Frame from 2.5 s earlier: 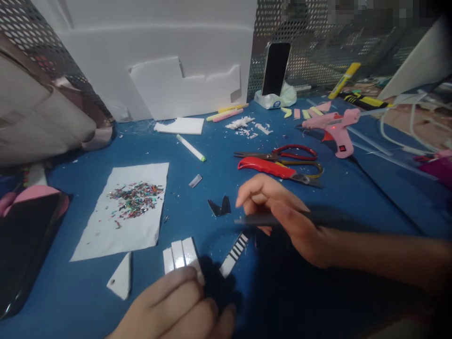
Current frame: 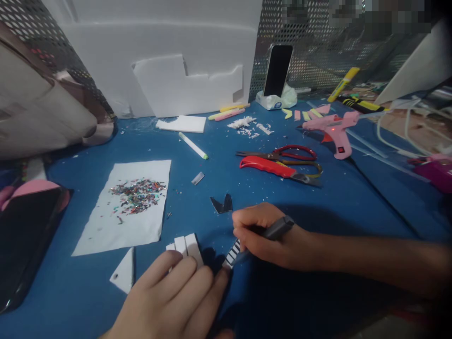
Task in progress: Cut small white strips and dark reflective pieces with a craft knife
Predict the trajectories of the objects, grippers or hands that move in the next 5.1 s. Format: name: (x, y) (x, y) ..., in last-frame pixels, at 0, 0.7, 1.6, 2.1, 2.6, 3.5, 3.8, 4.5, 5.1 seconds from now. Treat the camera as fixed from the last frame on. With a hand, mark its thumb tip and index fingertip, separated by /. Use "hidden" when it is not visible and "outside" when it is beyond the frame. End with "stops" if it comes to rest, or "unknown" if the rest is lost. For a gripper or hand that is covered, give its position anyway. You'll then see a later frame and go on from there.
gray marker pen: (266, 238) (265, 237) (263, 235) (273, 218) (265, 243) (264, 248) (265, 249) (266, 251) (278, 209)
left hand: (227, 315)/(227, 272) (227, 320)/(226, 276) (229, 319)/(227, 274) (226, 318)/(230, 275) (214, 302)/(236, 295) (217, 304)/(235, 282) (219, 304)/(235, 282) (224, 314)/(234, 282) (213, 300)/(235, 286)
right hand: (233, 233)/(254, 246) (232, 234)/(260, 242) (231, 232)/(256, 241) (251, 196)/(260, 227) (236, 252)/(253, 252) (235, 253)/(254, 252) (236, 255)/(254, 254) (237, 254)/(257, 257) (256, 190)/(264, 219)

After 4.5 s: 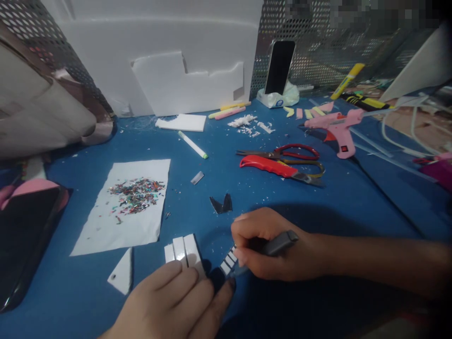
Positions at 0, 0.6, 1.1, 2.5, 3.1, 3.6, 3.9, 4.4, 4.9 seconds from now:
gray marker pen: (266, 253) (278, 210) (276, 201) (281, 225) (273, 215) (269, 210) (274, 208) (268, 208) (279, 202)
white strip with black cross stripes: (232, 257) (232, 257) (232, 257) (229, 255) (223, 232) (223, 232) (226, 235) (223, 234) (221, 233)
white rectangular foam strip: (194, 258) (194, 258) (194, 258) (194, 258) (194, 258) (194, 258) (194, 258) (194, 258) (209, 270)
left hand: (222, 317)/(233, 284) (210, 303)/(233, 288) (219, 313)/(226, 298) (217, 334)/(208, 282) (220, 301)/(215, 267) (208, 278)/(214, 238) (210, 279)/(218, 224) (198, 282)/(211, 236) (220, 292)/(213, 257)
right hand: (235, 256)/(257, 259) (255, 191)/(264, 220) (256, 181)/(260, 207) (245, 220)/(242, 227) (244, 208)/(241, 219) (245, 201)/(242, 213) (245, 198)/(244, 211) (245, 196)/(241, 210) (253, 188)/(246, 193)

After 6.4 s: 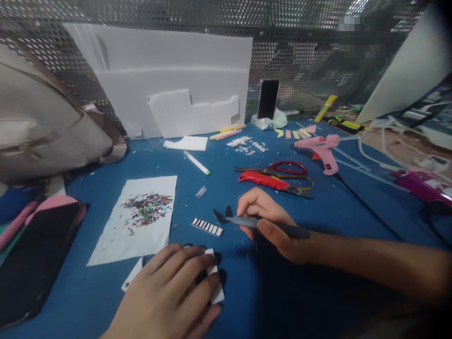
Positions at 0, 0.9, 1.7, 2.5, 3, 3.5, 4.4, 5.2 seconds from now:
gray marker pen: (268, 226) (253, 239) (256, 245) (260, 249) (264, 257) (256, 246) (261, 250) (260, 246)
white rectangular foam strip: (215, 276) (223, 268) stops
left hand: (220, 294)/(222, 278) (217, 297)/(223, 282) (221, 303)/(226, 285) (226, 320)/(226, 282) (221, 301)/(228, 286) (221, 300)/(228, 285) (220, 304)/(227, 283) (220, 305)/(227, 285)
right hand: (251, 224)/(240, 218) (234, 241)/(239, 243) (237, 248)/(245, 251) (239, 254)/(248, 261) (242, 266)/(249, 269) (235, 246)/(241, 253) (238, 251)/(247, 262) (237, 247)/(243, 257)

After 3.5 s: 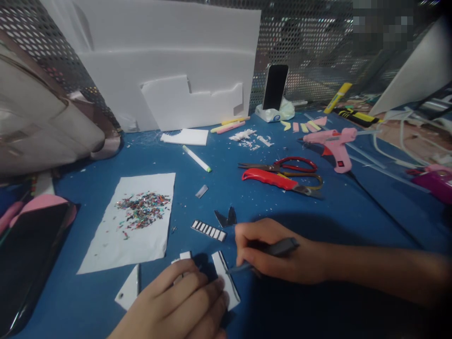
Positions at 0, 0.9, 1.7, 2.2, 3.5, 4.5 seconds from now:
gray marker pen: (264, 256) (269, 260) (268, 257) (273, 271) (263, 256) (260, 247)
right hand: (240, 256)/(246, 263) (243, 261)/(254, 273) (242, 257)/(249, 268) (251, 283)/(259, 292) (239, 261)/(250, 268) (237, 256)/(240, 256)

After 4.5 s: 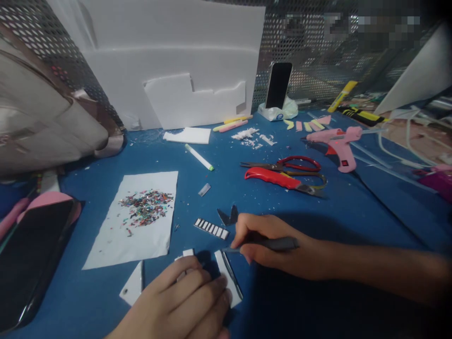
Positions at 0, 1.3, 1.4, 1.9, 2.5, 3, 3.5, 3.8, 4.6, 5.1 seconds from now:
gray marker pen: (263, 246) (268, 251) (263, 244) (266, 244) (262, 243) (267, 246) (266, 248) (267, 247) (270, 259) (269, 257)
right hand: (240, 254)/(243, 254) (240, 255)/(249, 264) (240, 245)/(245, 251) (239, 247)/(248, 255) (238, 243)/(247, 251) (238, 245)/(250, 256) (239, 245)/(253, 256) (237, 246)/(251, 255) (241, 261)/(253, 268) (242, 261)/(251, 268)

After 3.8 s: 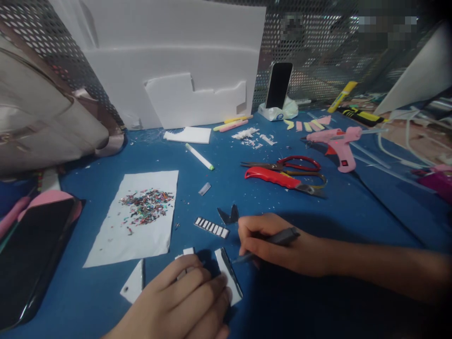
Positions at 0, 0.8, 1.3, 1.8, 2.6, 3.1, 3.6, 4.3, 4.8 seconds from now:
gray marker pen: (267, 246) (270, 257) (269, 256) (269, 256) (273, 260) (271, 260) (264, 248) (273, 261) (270, 251)
right hand: (238, 245)/(251, 254) (241, 260)/(253, 267) (243, 260)/(251, 267) (244, 260)/(253, 271) (245, 261)/(254, 276) (245, 263)/(253, 274) (239, 250)/(249, 254) (247, 264)/(258, 278) (242, 251)/(251, 262)

